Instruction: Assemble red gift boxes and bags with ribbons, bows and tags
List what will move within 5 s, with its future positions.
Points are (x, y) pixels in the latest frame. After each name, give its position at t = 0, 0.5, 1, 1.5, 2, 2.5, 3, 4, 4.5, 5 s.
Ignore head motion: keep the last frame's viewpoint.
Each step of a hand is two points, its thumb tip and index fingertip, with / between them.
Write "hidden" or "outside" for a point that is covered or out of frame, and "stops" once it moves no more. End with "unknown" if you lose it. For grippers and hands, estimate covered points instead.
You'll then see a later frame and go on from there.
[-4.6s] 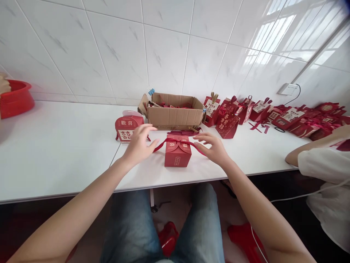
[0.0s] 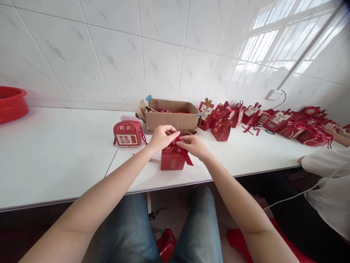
left hand: (181, 133)/(178, 137) (175, 128)/(173, 134) (168, 142)/(161, 146) (180, 132)/(180, 132) (174, 139)/(171, 141) (176, 145)/(172, 140) (176, 142)/(172, 138) (176, 142)/(173, 138) (177, 146)/(175, 139) (174, 142)/(171, 136)
right hand: (176, 143)/(174, 143) (176, 139)/(176, 142) (177, 141)/(177, 144) (175, 141)/(175, 148) (175, 142)/(181, 137) (175, 142)/(174, 144) (174, 145)/(174, 144) (176, 141)/(177, 147) (175, 143)/(176, 147) (176, 142)/(175, 145)

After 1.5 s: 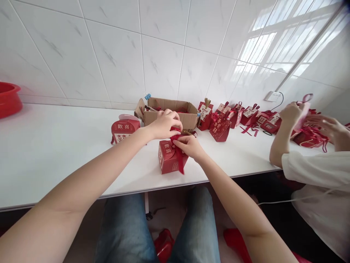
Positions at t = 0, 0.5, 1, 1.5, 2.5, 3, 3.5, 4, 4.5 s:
left hand: (179, 132)/(179, 132) (172, 139)/(170, 142) (175, 145)/(170, 140) (175, 143)/(171, 138) (175, 142)/(172, 138) (175, 146)/(173, 139) (173, 142)/(169, 136) (174, 144)/(173, 146) (172, 143)/(171, 145)
right hand: (174, 142)/(174, 149) (173, 142)/(180, 137) (173, 143)/(172, 144) (173, 146)/(172, 144) (174, 142)/(176, 148) (174, 143)/(175, 147) (175, 143)/(174, 145) (176, 144)/(172, 148) (184, 146)/(185, 143)

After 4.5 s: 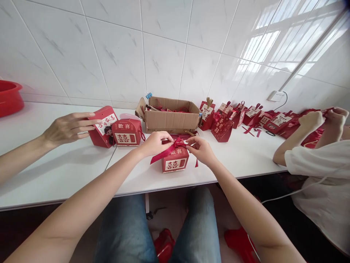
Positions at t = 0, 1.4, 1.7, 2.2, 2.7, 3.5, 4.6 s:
right hand: (186, 146)/(187, 144) (183, 146)/(172, 145) (183, 147)/(170, 147) (183, 148)/(171, 151) (184, 148)/(172, 156) (183, 148)/(175, 148) (186, 153)/(171, 154)

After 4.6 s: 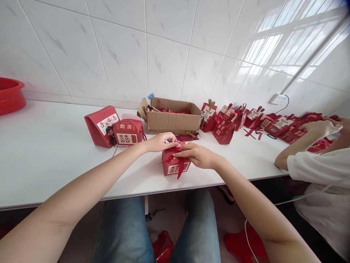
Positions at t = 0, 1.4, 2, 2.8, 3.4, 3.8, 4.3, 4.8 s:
red double-happiness gift box: (176, 161) (173, 157) (171, 151) stops
red satin ribbon: (179, 149) (177, 144) (173, 141) (172, 140) (171, 143) stops
left hand: (179, 144)/(172, 146) (178, 144)/(174, 141) (175, 139)/(171, 137) (174, 139)/(171, 137) (173, 143)/(169, 142) (173, 145)/(165, 146) (173, 140)/(163, 145) (173, 143)/(161, 145)
right hand: (188, 155)/(173, 156) (183, 140)/(186, 146) (180, 140)/(180, 134) (178, 142)/(181, 141) (176, 141)/(179, 144) (179, 142)/(183, 146) (171, 137)/(180, 145) (175, 136)/(184, 146)

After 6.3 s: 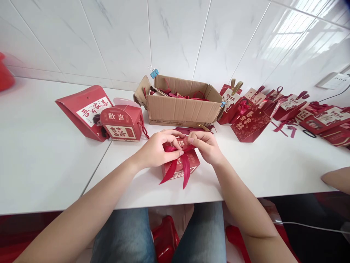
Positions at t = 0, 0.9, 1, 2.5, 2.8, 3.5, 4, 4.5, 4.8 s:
left hand: (184, 153)/(181, 154) (178, 146)/(173, 148) (178, 145)/(172, 148) (177, 137)/(174, 150) (175, 133)/(183, 141) (181, 145)/(173, 153) stops
right hand: (188, 138)/(196, 149) (193, 129)/(196, 144) (193, 128)/(198, 144) (196, 144)/(195, 136) (191, 153)/(186, 147) (188, 153)/(183, 156) stops

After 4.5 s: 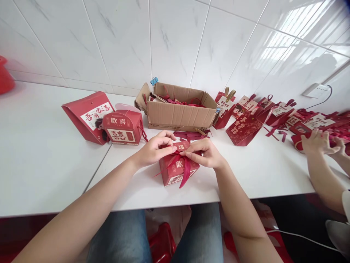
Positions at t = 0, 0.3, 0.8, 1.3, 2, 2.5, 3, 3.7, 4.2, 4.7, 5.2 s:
red double-happiness gift box: (179, 165) (179, 166) (178, 165) (177, 166) (174, 166) (175, 166) (175, 167) (226, 154) (235, 131) (238, 129) (238, 129)
red satin ribbon: (182, 156) (181, 156) (182, 155) (181, 155) (177, 157) (177, 156) (179, 157) (232, 147) (240, 125) (242, 122) (242, 122)
red gift bag with cartoon couple: (90, 118) (90, 118) (90, 118) (90, 118) (90, 118) (90, 118) (90, 118) (90, 118) (90, 118) (90, 117) (102, 110)
left hand: (178, 147)/(170, 154) (179, 149)/(171, 155) (174, 137)/(172, 150) (169, 146)/(173, 151) (171, 146)/(176, 153) (170, 146)/(176, 152) (171, 144)/(174, 152) (168, 142)/(163, 126) (69, 111)/(16, 100) (83, 108)/(78, 108) (65, 92)/(7, 59)
right hand: (186, 155)/(181, 159) (186, 155)/(182, 159) (213, 126)/(195, 125) (186, 150)/(184, 148) (182, 156)/(182, 160) (182, 156)/(183, 160) (194, 175)/(188, 136) (227, 161)/(243, 144) (228, 135)/(253, 130) (244, 123)/(261, 118) (209, 127)/(208, 125)

